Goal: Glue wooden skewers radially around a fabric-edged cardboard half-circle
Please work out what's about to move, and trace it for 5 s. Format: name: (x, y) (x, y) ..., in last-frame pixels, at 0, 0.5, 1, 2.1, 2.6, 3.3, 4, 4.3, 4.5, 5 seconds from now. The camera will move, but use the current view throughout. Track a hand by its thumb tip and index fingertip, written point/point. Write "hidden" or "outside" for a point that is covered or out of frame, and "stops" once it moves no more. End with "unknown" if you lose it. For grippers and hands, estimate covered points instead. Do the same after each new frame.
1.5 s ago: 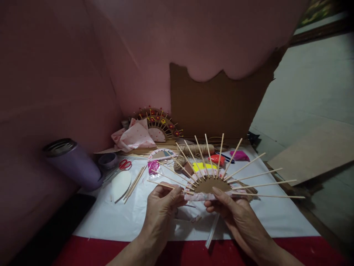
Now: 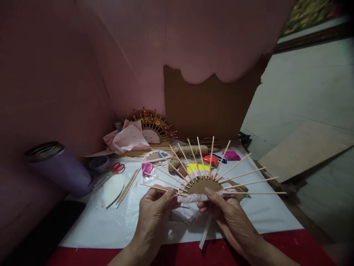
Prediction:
fabric-edged cardboard half-circle with radial skewers: (204, 187) (203, 187) (206, 182) (214, 178) (209, 182) (208, 183) stops
wooden skewer: (163, 189) (163, 189) (167, 182) (148, 170) (159, 188) (162, 189) (163, 189) (162, 190) stops
left hand: (177, 188)/(171, 192) (176, 189)/(170, 193) (168, 181)/(175, 187) (159, 176)/(158, 177) (175, 186)/(171, 187) (179, 189)/(175, 191) stops
right hand: (206, 191)/(204, 196) (206, 189)/(203, 195) (209, 188)/(210, 191) (217, 181)/(214, 187) (212, 186)/(209, 191) (210, 187)/(207, 192) (210, 186)/(206, 192) (209, 187)/(206, 192) stops

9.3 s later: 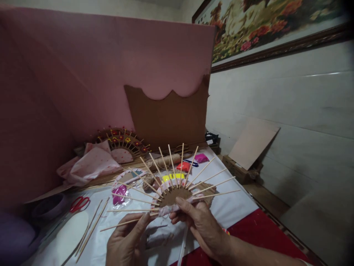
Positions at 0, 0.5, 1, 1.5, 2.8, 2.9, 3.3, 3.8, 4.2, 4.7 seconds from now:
wooden skewer: (128, 222) (130, 222) (126, 229) (126, 229) (126, 229) (126, 229) (127, 229) (125, 230) (124, 231) (125, 228)
left hand: (151, 214)/(147, 215) (150, 213)/(146, 217) (147, 212)/(146, 218) (147, 212)/(145, 215) (144, 212)/(146, 210) (145, 213)/(147, 211) (151, 215)/(153, 217) (152, 214)/(153, 223) (149, 216)/(146, 212) (135, 215)/(145, 212)
right hand: (179, 198)/(176, 208) (177, 200)/(174, 212) (175, 204)/(172, 215) (175, 204)/(174, 213) (175, 203)/(172, 213) (175, 204)/(172, 214) (174, 204)/(171, 216) (175, 207)/(170, 221) (173, 205)/(170, 217) (174, 204)/(172, 213)

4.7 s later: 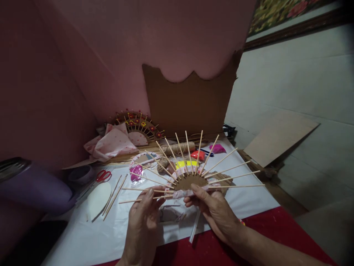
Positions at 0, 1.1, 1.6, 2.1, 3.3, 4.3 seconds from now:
wooden skewer: (145, 199) (151, 189) (146, 197) (150, 196) (145, 201) (144, 202)
left hand: (153, 190)/(163, 189) (150, 190)/(160, 191) (170, 192)/(172, 196) (169, 192)/(172, 197) (167, 191)/(165, 191) (171, 194)/(171, 200)
right hand: (192, 186)/(189, 194) (197, 182)/(193, 188) (195, 185)/(190, 195) (194, 185)/(190, 194) (193, 186)/(188, 196) (191, 188)/(186, 200)

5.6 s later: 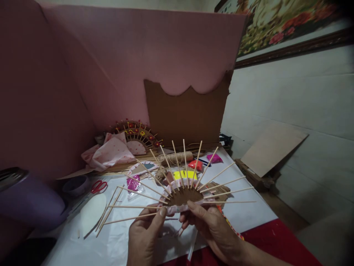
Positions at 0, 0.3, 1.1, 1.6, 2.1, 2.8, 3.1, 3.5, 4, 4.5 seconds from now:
fabric-edged cardboard half-circle with radial skewers: (185, 197) (177, 193) (184, 203) (181, 201) (178, 197) (184, 197) (184, 195) (185, 195) (186, 192) (190, 186)
wooden skewer: (136, 217) (125, 219) (129, 223) (129, 219) (129, 213) (138, 213) (137, 213) (138, 214) (141, 209) (148, 197)
left hand: (165, 207)/(165, 210) (160, 205)/(159, 206) (169, 210)/(167, 213) (166, 208)/(164, 212) (159, 206)/(155, 208) (163, 208)/(165, 210) (166, 207)/(165, 209) (169, 208)/(166, 208) (184, 225)/(176, 210) (155, 206)/(157, 234)
right hand: (190, 201)/(182, 212) (184, 222)/(183, 235) (185, 234)/(183, 196) (185, 246)/(181, 211) (185, 225)/(178, 232) (187, 203)/(179, 219) (188, 202)/(179, 216) (189, 200)/(180, 216) (190, 199)/(181, 210) (194, 193)/(189, 200)

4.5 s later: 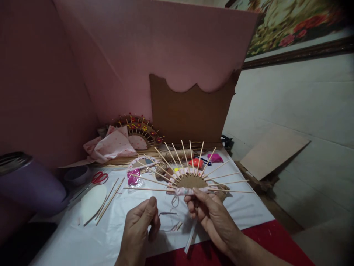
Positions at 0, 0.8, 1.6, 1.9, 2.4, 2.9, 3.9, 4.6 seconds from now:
fabric-edged cardboard half-circle with radial skewers: (191, 182) (189, 184) (188, 187) (187, 188) (188, 189) (189, 188) (190, 188) (191, 192)
wooden skewer: (149, 189) (144, 195) (142, 200) (140, 203) (140, 204) (142, 204) (144, 203) (144, 207)
left hand: (156, 198)/(157, 226) (149, 193)/(151, 195) (161, 198)/(161, 195) (147, 190)/(149, 189) (149, 193)/(149, 193) (151, 193)/(150, 192) stops
right hand: (195, 189)/(190, 195) (193, 190)/(186, 201) (190, 192)/(184, 205) (190, 194)/(184, 208) (191, 194)/(185, 208) (192, 193)/(186, 206) (195, 192)/(188, 206) (195, 196)/(189, 209)

